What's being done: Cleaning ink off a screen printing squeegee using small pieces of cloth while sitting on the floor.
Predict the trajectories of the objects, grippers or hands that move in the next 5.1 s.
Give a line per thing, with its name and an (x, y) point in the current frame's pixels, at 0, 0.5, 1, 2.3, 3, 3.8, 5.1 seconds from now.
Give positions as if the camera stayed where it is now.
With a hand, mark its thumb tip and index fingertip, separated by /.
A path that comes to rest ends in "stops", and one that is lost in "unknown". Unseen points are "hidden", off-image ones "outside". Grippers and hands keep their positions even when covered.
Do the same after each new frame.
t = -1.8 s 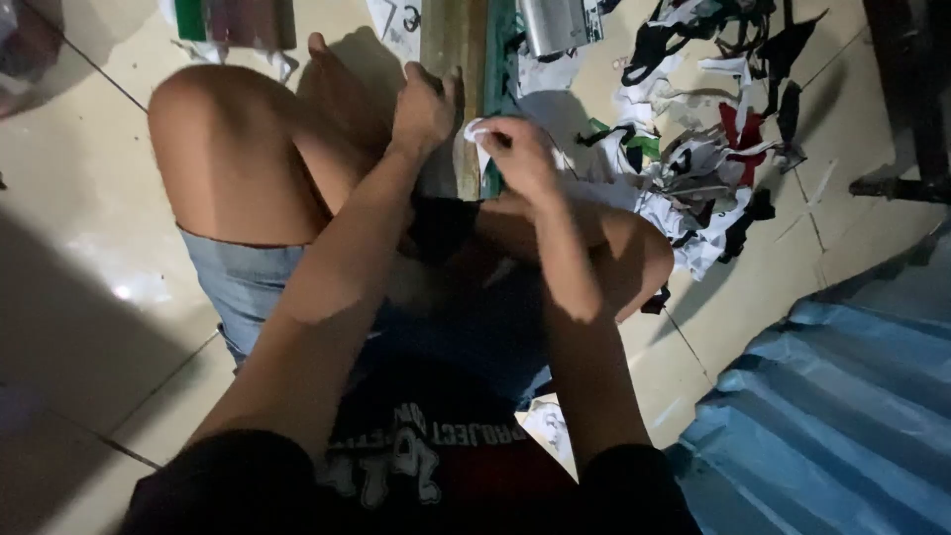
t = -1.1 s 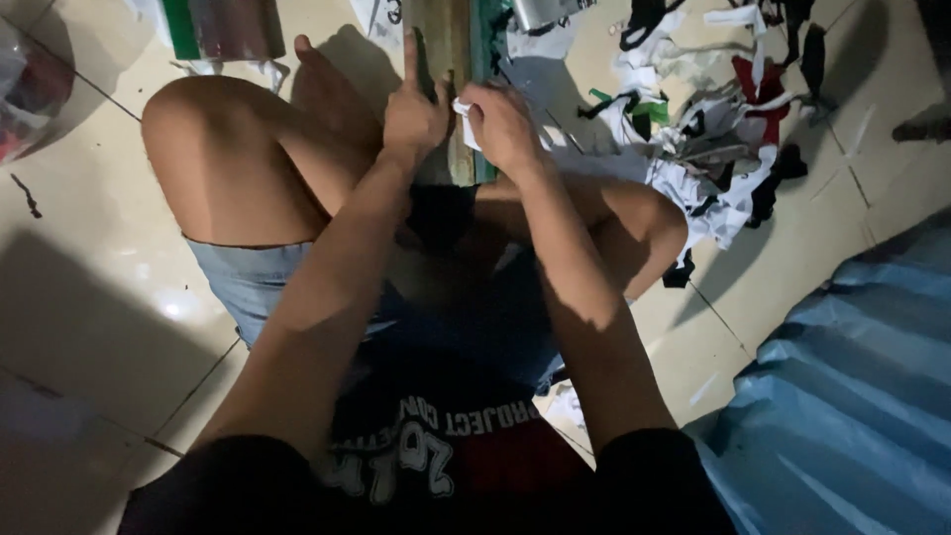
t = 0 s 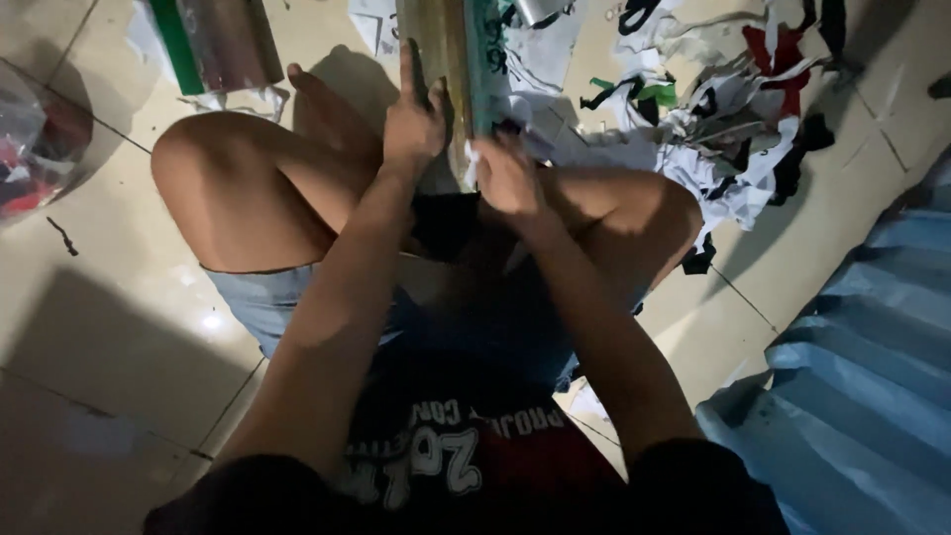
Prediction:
small white cloth: (471, 158) (468, 191) (467, 190) outside (453, 59) (461, 72) (463, 163)
long wooden squeegee with green blade: (449, 67) (446, 77) (447, 75) (443, 54) (442, 53) (439, 37) (438, 42)
right hand: (483, 159)/(471, 157) (474, 182)/(468, 181) (472, 182)/(457, 175) outside (462, 50)/(455, 45) (467, 80)/(461, 77) (471, 155)/(465, 155)

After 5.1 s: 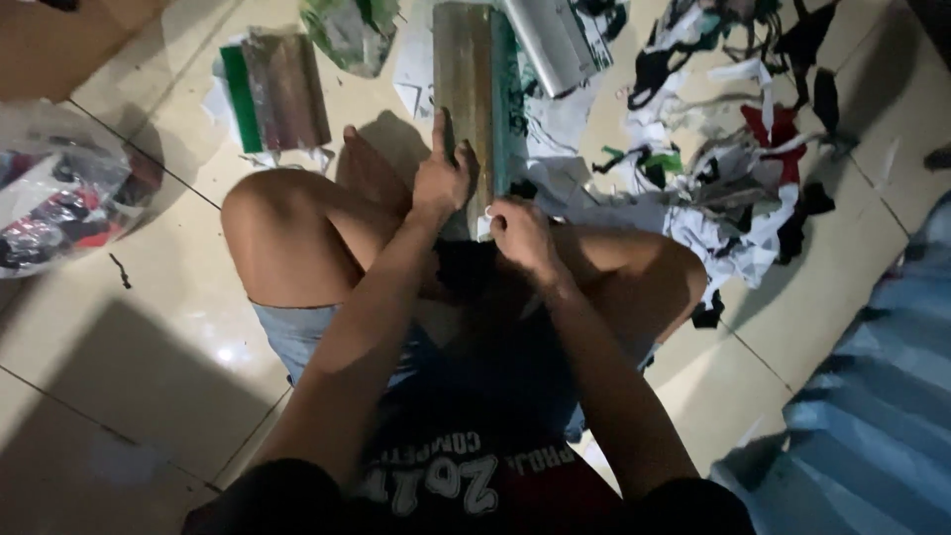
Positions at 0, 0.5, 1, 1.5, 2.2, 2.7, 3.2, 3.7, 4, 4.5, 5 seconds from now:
small white cloth: (487, 221) (479, 116) (482, 169) (473, 224) (477, 46) (470, 232) (477, 56) (477, 216) (489, 217) (518, 170) (497, 180)
long wooden squeegee with green blade: (471, 119) (469, 119) (468, 117) (466, 125) (470, 129) (462, 129) (469, 127) (467, 125) (468, 140) (471, 124) (471, 124)
left hand: (463, 145)/(439, 110) (459, 151)/(437, 113) (462, 153)/(438, 113) (459, 156)/(437, 116) (461, 155)/(437, 113) (458, 162)/(435, 120) (461, 158)/(438, 114) (457, 157)/(436, 116) (463, 161)/(442, 118) (448, 132)/(443, 107) (483, 176)/(481, 177)
right hand: (495, 215)/(489, 214) (495, 118)/(489, 126) (487, 159)/(484, 167) (478, 203)/(485, 211) (488, 29)/(484, 43) (493, 226)/(481, 225) (475, 39)/(484, 47) (483, 205)/(480, 209) (500, 203)/(495, 199) (515, 175)/(525, 165) (497, 183)/(499, 167)

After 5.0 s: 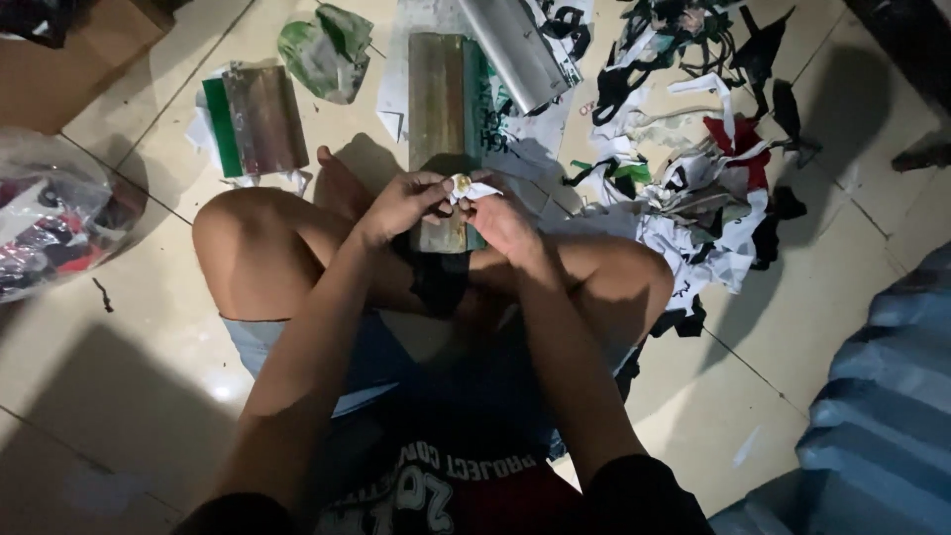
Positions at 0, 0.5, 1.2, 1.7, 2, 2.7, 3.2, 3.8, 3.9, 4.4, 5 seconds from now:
small white cloth: (468, 189) (449, 185) (446, 194) (461, 186) (459, 183) (429, 204) (445, 197) (445, 193) (454, 200) (448, 188) (454, 195)
left hand: (452, 184)/(453, 187) (443, 176)/(440, 176) (441, 170)/(438, 174) (456, 199)/(455, 161) (445, 174)/(443, 179) (427, 154)/(426, 184) (430, 160)/(429, 180) (440, 190)/(448, 161) (449, 189)/(454, 165) (447, 177)/(447, 182) (459, 202)/(458, 194)
right hand: (470, 192)/(470, 177) (468, 184)/(468, 171) (459, 196)/(464, 185) (473, 170)/(465, 177) (469, 182)/(473, 187) (440, 214)/(437, 202) (464, 195)/(464, 159) (460, 194)/(462, 188) (462, 189)/(462, 183) (457, 194)/(462, 185) (479, 185)/(472, 179)

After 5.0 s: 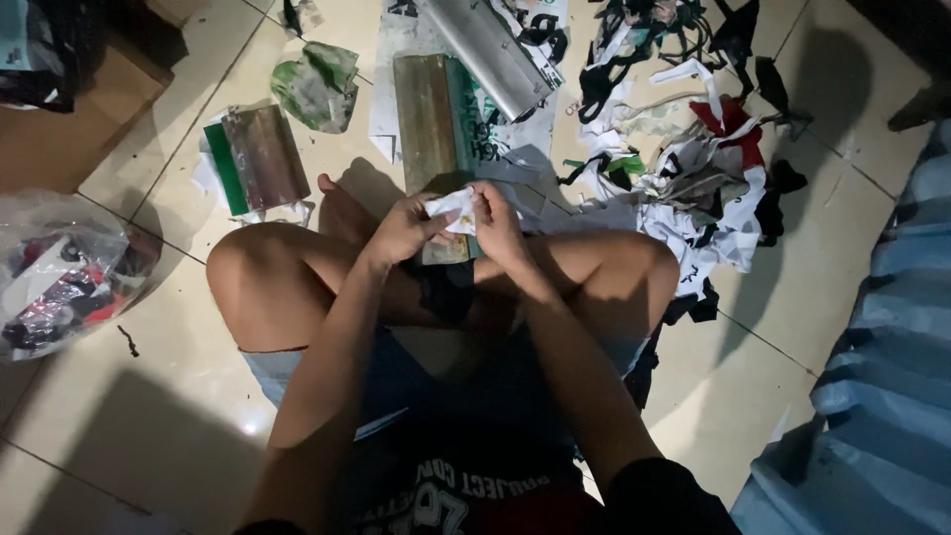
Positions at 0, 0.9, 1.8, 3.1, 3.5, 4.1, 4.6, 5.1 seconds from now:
small white cloth: (453, 210) (443, 215) (452, 207) (459, 219) (443, 185) (461, 225) (459, 227) (444, 163)
left hand: (458, 215)/(457, 208) (428, 183)/(429, 201) (453, 204)/(445, 206) (432, 184)/(400, 171) (428, 177)/(400, 170) (430, 183)/(412, 182) (431, 185)/(414, 187) (430, 179)/(420, 191)
right hand: (477, 197)/(469, 193) (449, 211)/(448, 199) (459, 196)/(462, 202) (465, 215)/(463, 204) (448, 194)/(446, 201) (454, 224)/(465, 217) (454, 230)/(466, 242) (461, 168)/(462, 181)

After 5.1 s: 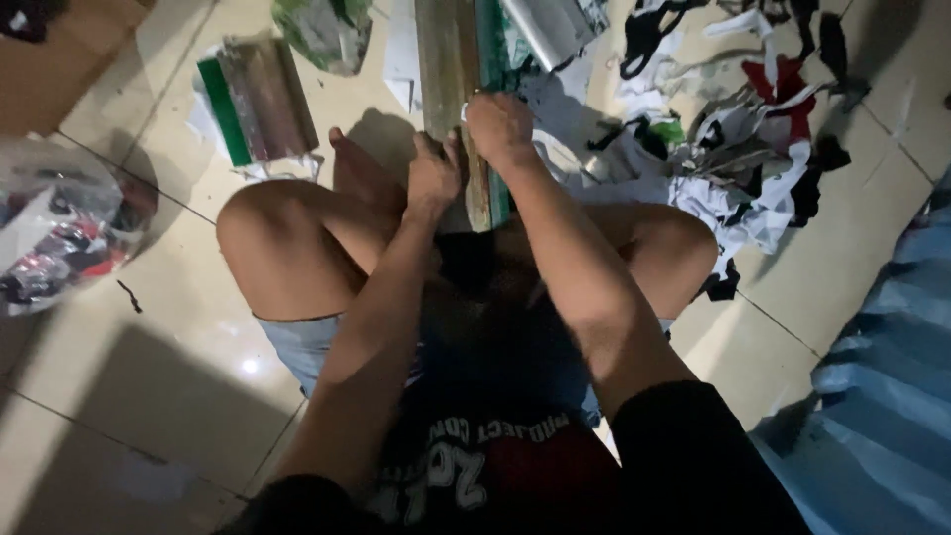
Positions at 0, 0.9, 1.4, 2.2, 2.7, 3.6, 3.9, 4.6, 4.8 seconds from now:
small white cloth: (465, 111) (470, 197) (471, 196) (464, 140) (473, 190) (467, 193) (465, 197) (478, 199) (487, 191)
left hand: (452, 132)/(439, 143) (441, 135)/(426, 136) (442, 137)/(425, 137) (449, 137)/(431, 142) (440, 127)/(428, 133) (459, 171)/(459, 186) (466, 163)/(467, 183) (479, 191)/(479, 199) (482, 192)/(478, 186)
right hand: (483, 119)/(483, 134) (471, 199)/(472, 217) (485, 192)/(486, 208) (474, 157)/(477, 176) (470, 213)/(476, 230) (522, 151)/(515, 165) (487, 192)/(494, 196) (495, 182)/(493, 172) (496, 178)/(494, 169)

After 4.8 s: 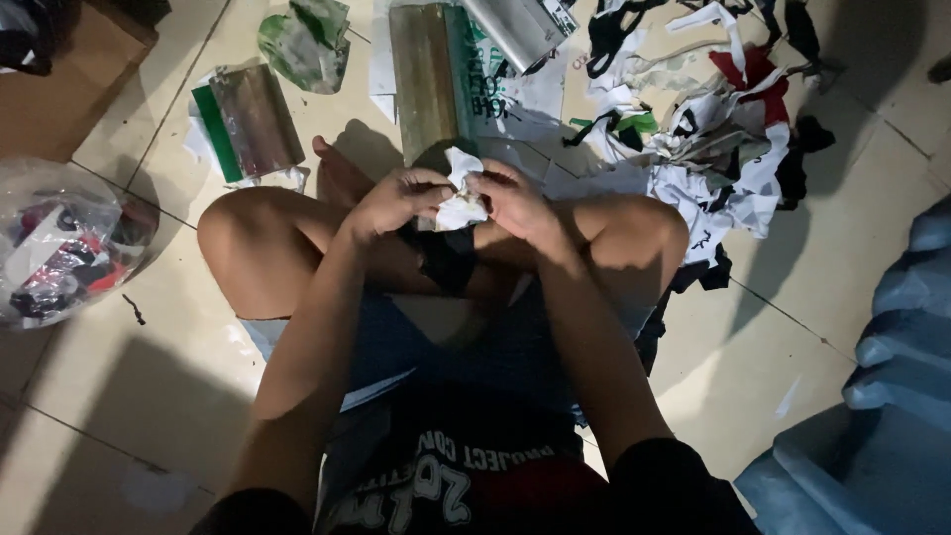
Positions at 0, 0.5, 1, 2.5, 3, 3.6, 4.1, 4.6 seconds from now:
small white cloth: (461, 190) (454, 195) (449, 197) (450, 195) (455, 184) (496, 152) (488, 146) (492, 167)
left hand: (454, 190)/(453, 188) (453, 191)/(457, 185) (442, 178)/(443, 180) (451, 185)/(441, 187) (451, 181)/(446, 192) (408, 158)/(419, 178) (439, 154)/(410, 123) (451, 163)/(408, 125)
right hand: (468, 178)/(465, 169) (462, 190)/(459, 179) (462, 186)/(457, 172) (457, 185)/(467, 168) (456, 177)/(465, 183) (511, 150)/(513, 151) (502, 154)/(499, 134) (504, 155)/(510, 155)

